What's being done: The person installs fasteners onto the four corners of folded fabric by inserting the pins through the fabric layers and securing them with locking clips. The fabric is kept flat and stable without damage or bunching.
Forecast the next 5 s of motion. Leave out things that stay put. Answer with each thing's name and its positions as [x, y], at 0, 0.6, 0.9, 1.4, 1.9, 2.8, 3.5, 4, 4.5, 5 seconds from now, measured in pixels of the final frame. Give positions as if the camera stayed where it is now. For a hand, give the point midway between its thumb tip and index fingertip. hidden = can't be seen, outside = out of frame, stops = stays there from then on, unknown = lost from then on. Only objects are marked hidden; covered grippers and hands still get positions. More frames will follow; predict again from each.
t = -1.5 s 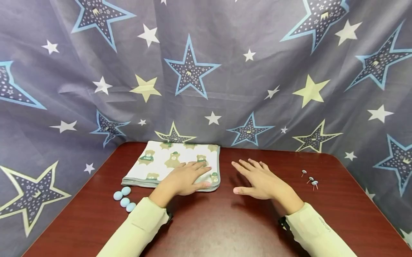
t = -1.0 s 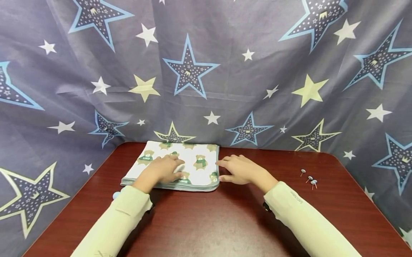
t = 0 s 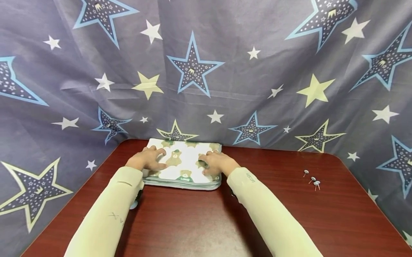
folded bear-print fabric: [178, 163] [180, 164] [184, 165] [196, 166] [212, 167] [229, 169] stops
left hand: [162, 160] [164, 162] [168, 163] [178, 164] [193, 164] [210, 166] [211, 168] [236, 179] [245, 189] [249, 185]
right hand: [196, 165] [199, 168] [203, 169] [214, 170] [230, 170] [249, 173] [250, 174] [249, 172] [255, 164] [269, 159]

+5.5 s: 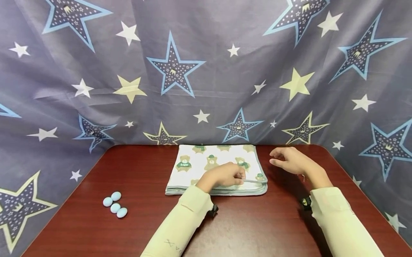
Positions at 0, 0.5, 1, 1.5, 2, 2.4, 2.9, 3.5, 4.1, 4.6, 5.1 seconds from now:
fastener pin with pale blue head: [294, 165] [294, 165] [294, 165] [295, 164] [289, 158] [274, 152] [255, 148] hidden hidden hidden hidden
left hand: [237, 182] [237, 172] [235, 168] [234, 167] [233, 166] [232, 164] [233, 162] [231, 158] [230, 156] stops
right hand: [265, 158] [279, 160] [286, 165] [290, 165] [284, 162] [269, 155] [250, 152] [236, 163] [236, 165] [233, 160] [232, 157]

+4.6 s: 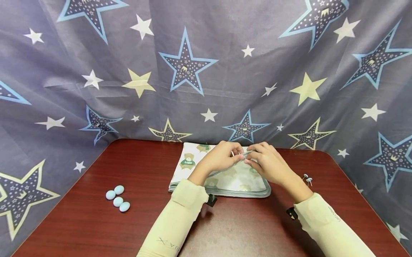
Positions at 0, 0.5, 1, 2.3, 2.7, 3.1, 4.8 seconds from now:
left hand: [237, 156] [236, 154] [235, 153] [235, 151] [230, 150] [210, 161] [122, 185]

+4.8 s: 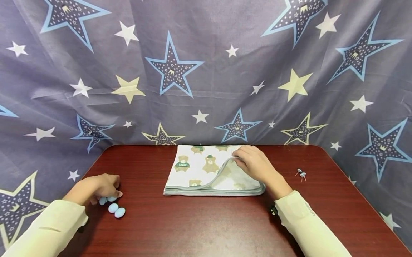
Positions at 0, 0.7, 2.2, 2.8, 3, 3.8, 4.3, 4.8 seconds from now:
round pale blue locking clip: [112, 198] [116, 196] [149, 162] [181, 151] [192, 147] [222, 147] [228, 149] [229, 150]
left hand: [115, 190] [122, 190] [149, 161] [181, 151] [190, 146] [217, 146] [223, 148] [224, 149]

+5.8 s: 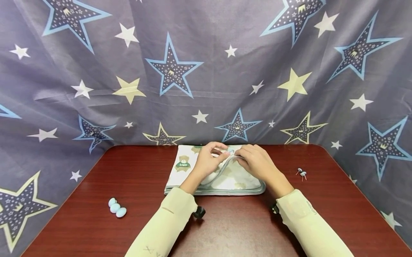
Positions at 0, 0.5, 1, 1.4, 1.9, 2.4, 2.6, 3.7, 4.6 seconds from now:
round pale blue locking clip: [230, 152] [234, 158] [216, 153] [205, 149] stops
left hand: [224, 152] [229, 161] [220, 148] [196, 149] [194, 155] [195, 158] [200, 165] [226, 187] [223, 184]
right hand: [230, 157] [232, 161] [249, 156] [254, 152] [259, 151] [270, 158] [274, 162] [291, 170] [280, 162]

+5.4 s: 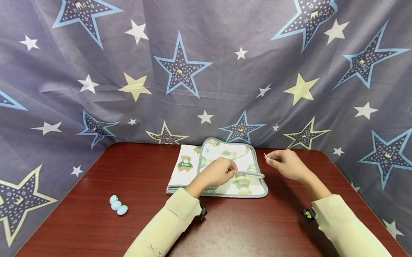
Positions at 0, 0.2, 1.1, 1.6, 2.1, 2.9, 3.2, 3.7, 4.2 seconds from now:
left hand: [231, 171] [230, 169] [223, 157] [222, 155] [223, 156] [223, 156] [223, 156] [223, 160] [215, 158]
right hand: [261, 159] [252, 160] [235, 171] [229, 165] [227, 160] [229, 154] [226, 155] [226, 159] [227, 163]

